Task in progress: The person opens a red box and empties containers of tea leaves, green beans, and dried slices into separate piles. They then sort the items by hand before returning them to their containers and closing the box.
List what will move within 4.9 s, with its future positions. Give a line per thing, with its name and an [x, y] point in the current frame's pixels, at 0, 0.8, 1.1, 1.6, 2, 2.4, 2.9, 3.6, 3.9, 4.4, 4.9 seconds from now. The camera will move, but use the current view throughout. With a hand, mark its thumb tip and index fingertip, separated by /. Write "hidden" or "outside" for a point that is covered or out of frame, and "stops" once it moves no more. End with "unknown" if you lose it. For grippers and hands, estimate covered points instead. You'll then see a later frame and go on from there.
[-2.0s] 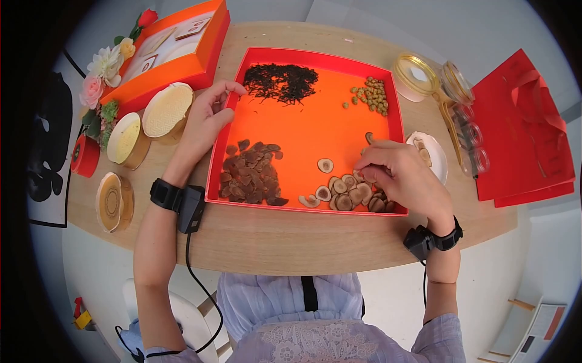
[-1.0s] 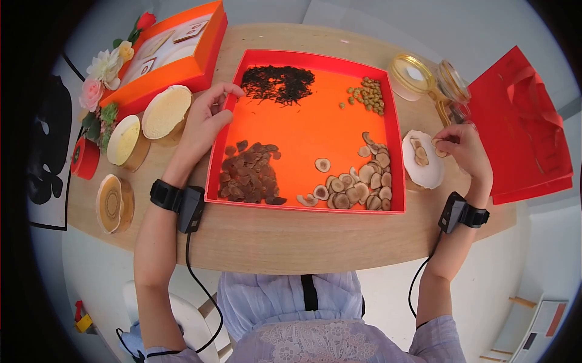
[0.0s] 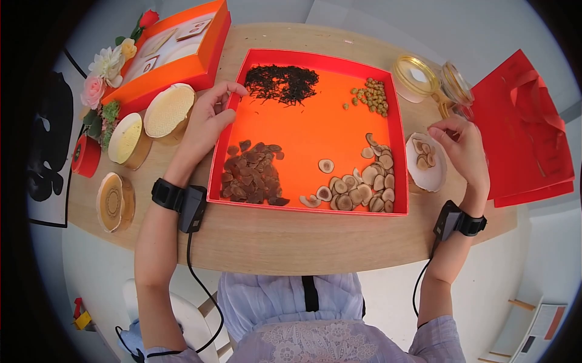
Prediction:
bunch of round dried slices: hidden [346, 193] [345, 198] [349, 193] [349, 190] [409, 141] [436, 148] [423, 154] hidden hidden hidden
right hand: [432, 134]/[434, 131] [356, 199]/[334, 169] [354, 205]/[340, 191] [350, 200]/[346, 192] [351, 194]/[350, 187] [407, 146]/[404, 138] [435, 149]/[435, 149] [429, 131]/[430, 124] [327, 211]/[309, 195] [342, 209]/[332, 204] [351, 205]/[335, 185]

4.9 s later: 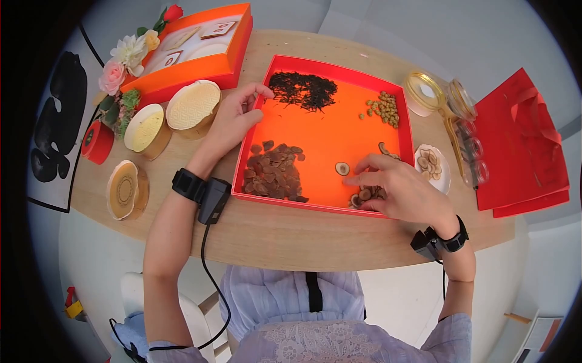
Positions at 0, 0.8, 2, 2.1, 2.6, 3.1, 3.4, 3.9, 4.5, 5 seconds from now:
bunch of round dried slices: [366, 191] [368, 185] [433, 159] [433, 159] [431, 162] hidden hidden hidden hidden hidden
right hand: [366, 204]/[353, 185] [369, 185]/[363, 180] [432, 155]/[430, 150] [431, 156]/[430, 150] [436, 145]/[434, 140] [370, 171]/[364, 146] [380, 194]/[373, 177] [385, 185]/[389, 176] [391, 201]/[388, 179] [393, 190]/[389, 181]

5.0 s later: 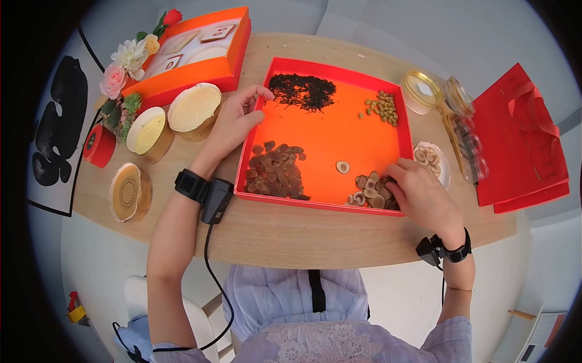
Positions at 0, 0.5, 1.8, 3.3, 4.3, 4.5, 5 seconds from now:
white-rimmed gold bowl: [432, 163] [432, 163] [432, 163] [432, 163] [444, 173] [460, 165] [460, 165]
bunch of round dried slices: [387, 184] [385, 185] [387, 175] [433, 158] hidden hidden hidden
left hand: [254, 118]/[268, 101] [261, 116]/[270, 101] [254, 119]/[268, 101] [260, 117]/[271, 99] [256, 117]/[270, 99] [257, 115]/[271, 99] [257, 111]/[258, 107]
right hand: [394, 187]/[390, 177] [389, 199]/[384, 174] [387, 176]/[385, 168] [442, 163]/[443, 157] [425, 187]/[440, 147] [445, 154]/[457, 127] [377, 169]/[358, 148]

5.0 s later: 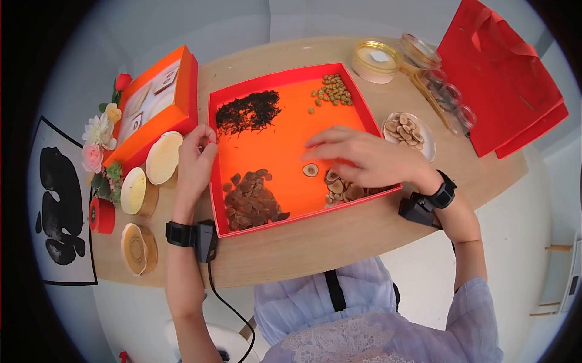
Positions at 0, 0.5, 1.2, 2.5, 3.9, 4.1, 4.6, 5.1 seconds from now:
bunch of round dried slices: hidden [353, 171] [347, 185] [379, 142] hidden hidden hidden hidden
bunch of round dried slices: hidden hidden hidden hidden [351, 178] [348, 182] [342, 180] [377, 137]
right hand: [335, 168]/[309, 154] [356, 182]/[343, 171] [356, 190]/[348, 182] [385, 142]/[378, 139] [362, 185]/[346, 164] [363, 190]/[343, 176] [351, 180]/[346, 175] [383, 144]/[378, 142]

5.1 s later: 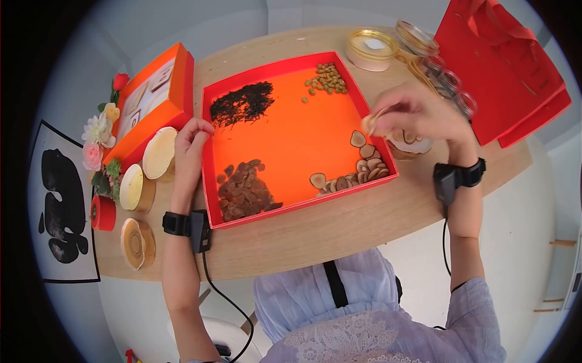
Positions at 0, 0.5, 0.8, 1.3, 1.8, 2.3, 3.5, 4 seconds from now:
bunch of round dried slices: [370, 123] [415, 115] [411, 123] hidden hidden hidden hidden hidden
bunch of round dried slices: [362, 144] [362, 144] [362, 144] [363, 155] [364, 166] [351, 166] [393, 125] hidden
right hand: [376, 130]/[372, 128] [416, 119]/[417, 116] [417, 119]/[419, 113] [345, 161]/[343, 144] [364, 174]/[368, 164] [356, 171]/[353, 164] [400, 123]/[396, 117] [336, 161]/[328, 153]

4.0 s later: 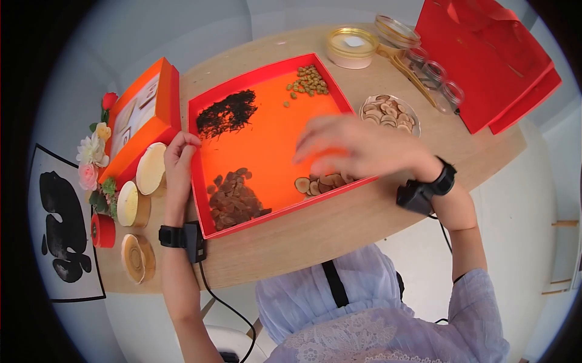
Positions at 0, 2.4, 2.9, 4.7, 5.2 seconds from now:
bunch of round dried slices: [307, 186] [375, 92] [388, 107] hidden hidden
right hand: [318, 164]/[310, 156] [373, 103]/[366, 93] [387, 113]/[380, 105] [352, 172]/[349, 163] [350, 176]/[343, 170]

